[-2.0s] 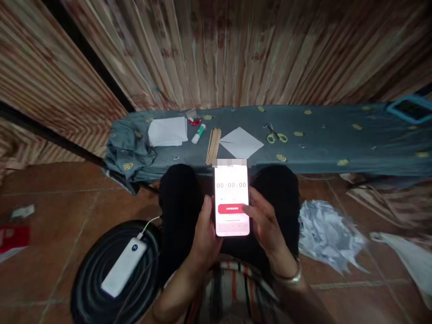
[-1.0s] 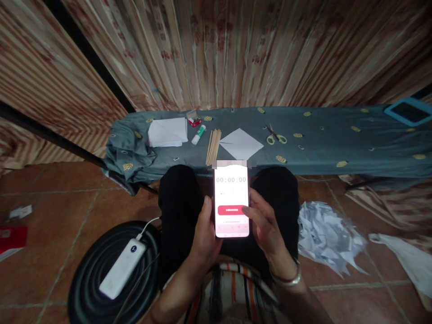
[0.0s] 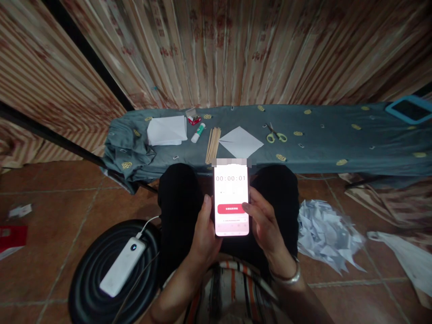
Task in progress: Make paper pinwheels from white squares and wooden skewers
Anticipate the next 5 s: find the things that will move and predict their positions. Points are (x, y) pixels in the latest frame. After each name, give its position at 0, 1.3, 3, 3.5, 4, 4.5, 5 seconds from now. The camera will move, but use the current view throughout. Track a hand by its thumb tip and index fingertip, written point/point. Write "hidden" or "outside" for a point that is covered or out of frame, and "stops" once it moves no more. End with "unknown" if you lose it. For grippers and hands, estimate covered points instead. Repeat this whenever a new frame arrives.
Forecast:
smartphone: (232, 198) (230, 173) (343, 144) (365, 128) (370, 125) stops
left hand: (211, 192)/(228, 192) (216, 175)/(231, 172) (250, 165)/(252, 167) (250, 170)/(255, 170) unknown
right hand: (240, 203)/(234, 188) (227, 205)/(249, 178) (332, 154)/(360, 153) (352, 138)/(385, 135) (356, 130)/(384, 133) (335, 132)/(360, 124) (241, 138)/(239, 127)

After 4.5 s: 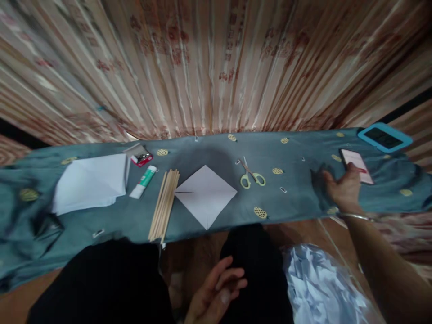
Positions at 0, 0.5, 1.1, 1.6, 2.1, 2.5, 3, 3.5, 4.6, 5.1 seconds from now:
white paper square with slits: (206, 195) (199, 199) (203, 198) (204, 201) (196, 195) (195, 198) hidden hidden hidden hidden
white paper square: hidden hidden hidden hidden hidden hidden hidden (89, 184) (89, 183) (100, 177)
left hand: (225, 287)/(232, 261) outside/(209, 299) (193, 202)/(193, 181) (196, 206)/(204, 184) (201, 202)/(203, 195) (201, 203)/(199, 191) (188, 198)/(189, 184) (120, 203)/(121, 186) (113, 197)/(121, 197) (114, 181)/(119, 181)
right hand: (321, 172)/(346, 163) (206, 194)/(203, 176) (213, 193)/(216, 174) (204, 199)/(200, 180) (196, 188)/(194, 179) (197, 180)/(198, 190) unknown

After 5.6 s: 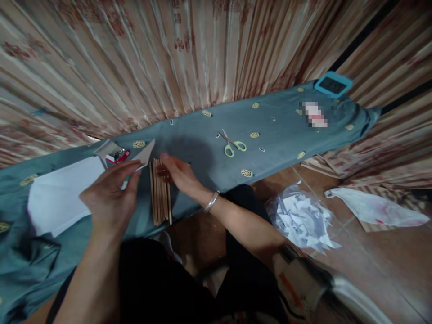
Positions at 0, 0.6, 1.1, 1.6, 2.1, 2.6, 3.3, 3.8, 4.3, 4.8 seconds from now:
white paper square: (140, 159) (170, 171) (186, 168) (187, 165) (191, 177) (190, 177) (184, 178) stops
left hand: (139, 171)/(142, 164) (193, 192)/(197, 189) (186, 189)/(192, 184) (189, 185)/(193, 183) (188, 198)/(192, 192) (189, 202)/(194, 196) (180, 202)/(181, 186) (192, 204)/(189, 185) (194, 206)/(190, 186) (196, 208)/(190, 188)

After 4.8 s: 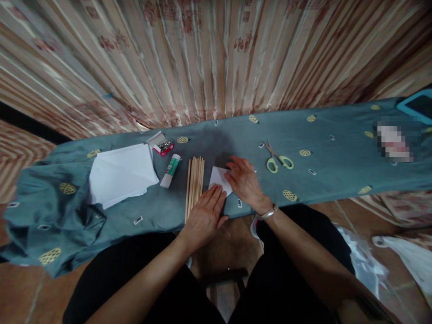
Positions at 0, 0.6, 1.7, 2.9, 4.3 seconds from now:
white paper square: (221, 181) (227, 180) (225, 184) (237, 192) (236, 199)
left hand: (227, 216)/(226, 193) (225, 214)/(226, 193) (206, 230)/(211, 211) (219, 209)/(226, 191) (223, 198)/(218, 178)
right hand: (226, 174)/(223, 167) (246, 178)/(246, 164) (259, 174)/(250, 162) (246, 197)/(242, 199) (227, 212)/(230, 189)

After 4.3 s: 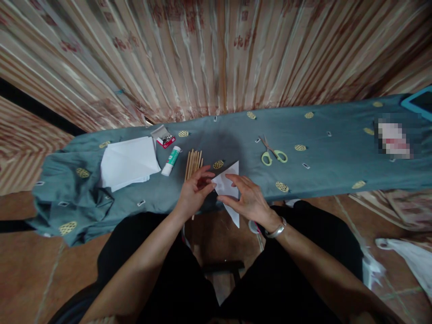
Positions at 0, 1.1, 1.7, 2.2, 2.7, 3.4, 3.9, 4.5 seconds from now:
left hand: (216, 185)/(212, 168) (219, 181)/(215, 171) (218, 181)/(215, 171) (218, 182)/(215, 171) (203, 181)/(203, 170) (220, 195)/(229, 189) (217, 197)/(227, 192) (217, 192)/(220, 177)
right hand: (218, 197)/(223, 178) (219, 195)/(221, 178) (219, 195)/(220, 179) (224, 190)/(222, 176) (256, 179)/(253, 167) (251, 189)/(241, 180) (247, 202)/(238, 191) (247, 184)/(243, 176)

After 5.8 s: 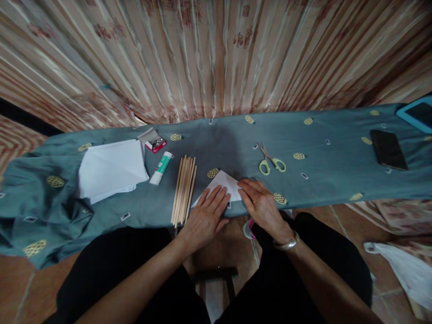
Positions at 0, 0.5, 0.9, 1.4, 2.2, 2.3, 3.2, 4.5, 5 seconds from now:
white paper square: (223, 186) (223, 186) (222, 186) (225, 190) (222, 192) (222, 192) (221, 195) (200, 172) (194, 166)
green-handled scissors: (269, 160) (269, 160) (269, 160) (269, 160) (269, 160) (269, 160) (269, 160) (270, 164) (266, 174)
left hand: (227, 219)/(231, 196) (228, 219)/(231, 196) (228, 222)/(229, 196) (210, 224)/(211, 200) (200, 227)/(198, 205) (200, 228)/(199, 205) (203, 214)/(199, 190) (183, 176)/(182, 177) (174, 172)/(176, 170)
right hand: (241, 191)/(234, 184) (241, 191)/(234, 184) (231, 196)/(234, 182) (247, 194)/(247, 180) (245, 198)/(243, 187) (245, 197)/(243, 187) (246, 194)/(244, 193) (267, 168)/(269, 167) (264, 180)/(264, 174)

